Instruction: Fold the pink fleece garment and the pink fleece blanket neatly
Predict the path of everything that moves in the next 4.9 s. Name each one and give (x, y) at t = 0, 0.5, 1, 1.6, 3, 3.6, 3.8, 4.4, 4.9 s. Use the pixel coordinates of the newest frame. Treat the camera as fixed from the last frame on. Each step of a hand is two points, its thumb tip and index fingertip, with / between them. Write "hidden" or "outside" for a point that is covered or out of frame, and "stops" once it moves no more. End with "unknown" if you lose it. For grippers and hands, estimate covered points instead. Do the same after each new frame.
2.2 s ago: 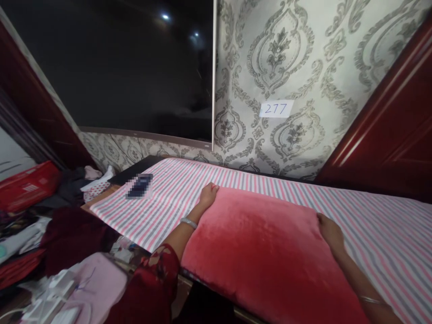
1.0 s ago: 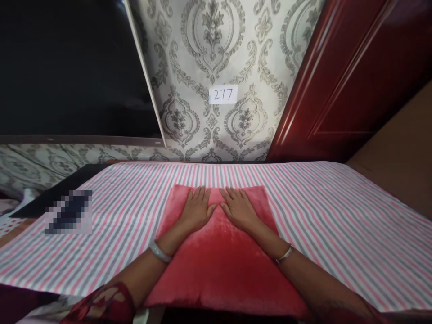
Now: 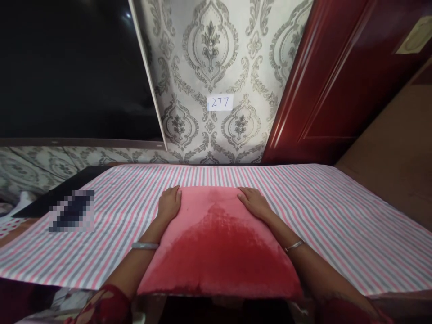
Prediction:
folded pink fleece: (216, 234) (216, 235) (217, 235) (214, 216) (215, 216) (216, 217) (216, 216) (215, 222) (215, 222)
left hand: (180, 191)/(180, 187) (182, 191)/(178, 195) (183, 191)/(180, 194) (174, 188)/(175, 190) (162, 229)/(161, 228) (156, 229)/(157, 228) (171, 222)/(167, 206) (198, 223)/(190, 198) (190, 213)/(183, 196)
right hand: (239, 194)/(238, 189) (244, 192)/(245, 187) (249, 190)/(246, 189) (251, 186)/(246, 186) (265, 234)/(267, 219) (274, 235)/(278, 218) (262, 224)/(267, 200) (228, 223)/(229, 202) (230, 221)/(229, 200)

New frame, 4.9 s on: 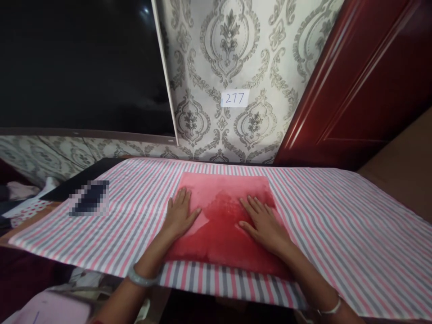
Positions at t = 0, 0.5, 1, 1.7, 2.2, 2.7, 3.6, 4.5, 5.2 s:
folded pink fleece: (223, 217) (223, 217) (223, 217) (223, 217) (223, 217) (225, 224) (226, 226) (221, 230) (223, 222)
left hand: (198, 208)/(192, 191) (198, 195)/(198, 192) (201, 183)/(202, 179) (204, 187)/(201, 178) (206, 188)/(198, 178) (202, 186)/(196, 179) (185, 188)/(180, 185) (182, 193)/(180, 183) (184, 194)/(181, 182)
right hand: (239, 220)/(239, 199) (212, 205)/(211, 188) (217, 195)/(214, 182) (230, 185)/(231, 179) (241, 186)/(242, 183) (247, 186)/(248, 185) (258, 192)/(256, 191) unknown

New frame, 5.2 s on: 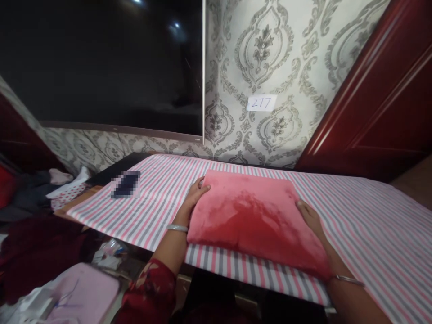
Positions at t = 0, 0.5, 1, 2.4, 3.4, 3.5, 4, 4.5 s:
folded pink fleece: (251, 214) (245, 209) (250, 205) (258, 217) (259, 219) (262, 220) (256, 221) (255, 219)
left hand: (212, 186)/(206, 177) (211, 184)/(205, 176) (216, 181)/(206, 176) (199, 232)/(193, 230) (197, 218)/(193, 223) (200, 210)/(196, 217) (198, 201)/(196, 210) (208, 181)/(203, 180)
right hand: (295, 203)/(291, 204) (295, 200)/(289, 200) (300, 196)/(287, 192) (328, 264)/(319, 256) (326, 256)/(317, 246) (322, 248)/(312, 238) (310, 237)/(312, 240) (289, 209)/(291, 209)

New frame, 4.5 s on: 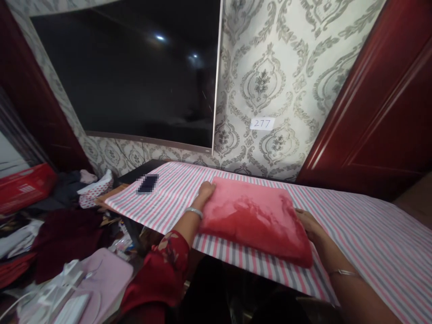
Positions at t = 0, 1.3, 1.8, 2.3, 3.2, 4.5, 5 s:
folded pink fleece: (251, 215) (249, 214) (247, 211) (263, 151) (248, 205) stops
left hand: (215, 185)/(211, 184) (217, 176)/(214, 177) (227, 177)/(221, 179) (218, 146)/(218, 129) (203, 205)/(199, 204) (205, 203)/(202, 210) (206, 203)/(203, 206)
right hand: (282, 212)/(285, 212) (279, 193)/(281, 193) (275, 191)/(277, 194) (314, 161)/(320, 154) (304, 244)/(299, 241) (298, 242)/(295, 240) (300, 244)/(296, 236)

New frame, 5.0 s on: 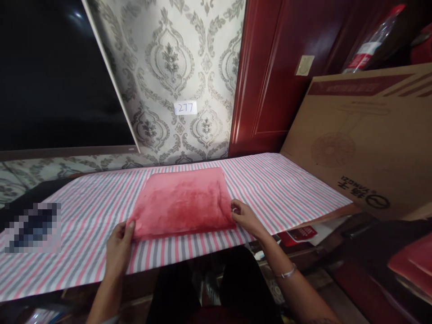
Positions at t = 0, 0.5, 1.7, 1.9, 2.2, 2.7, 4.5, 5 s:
left hand: (135, 221)/(136, 224) (135, 222)/(136, 225) (132, 227)/(129, 236) (120, 229)/(124, 237) (127, 220)/(127, 226) (145, 195)/(142, 203) (156, 173)/(151, 178) (151, 174)/(150, 181)
right hand: (232, 215)/(229, 210) (232, 217)/(229, 208) (235, 216)/(235, 216) (237, 214)/(237, 215) (234, 214)/(232, 210) (221, 198)/(220, 194) (213, 166)/(214, 171) (214, 170)/(215, 172)

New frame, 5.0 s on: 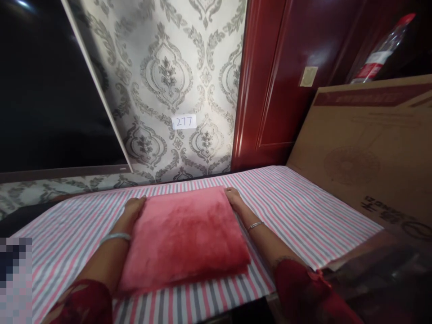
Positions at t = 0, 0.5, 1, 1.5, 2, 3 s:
right hand: (217, 190)/(219, 193) (238, 247)/(236, 245) (242, 265)/(235, 254) (251, 258)/(251, 258) (250, 259)/(249, 258) (247, 270)/(244, 235)

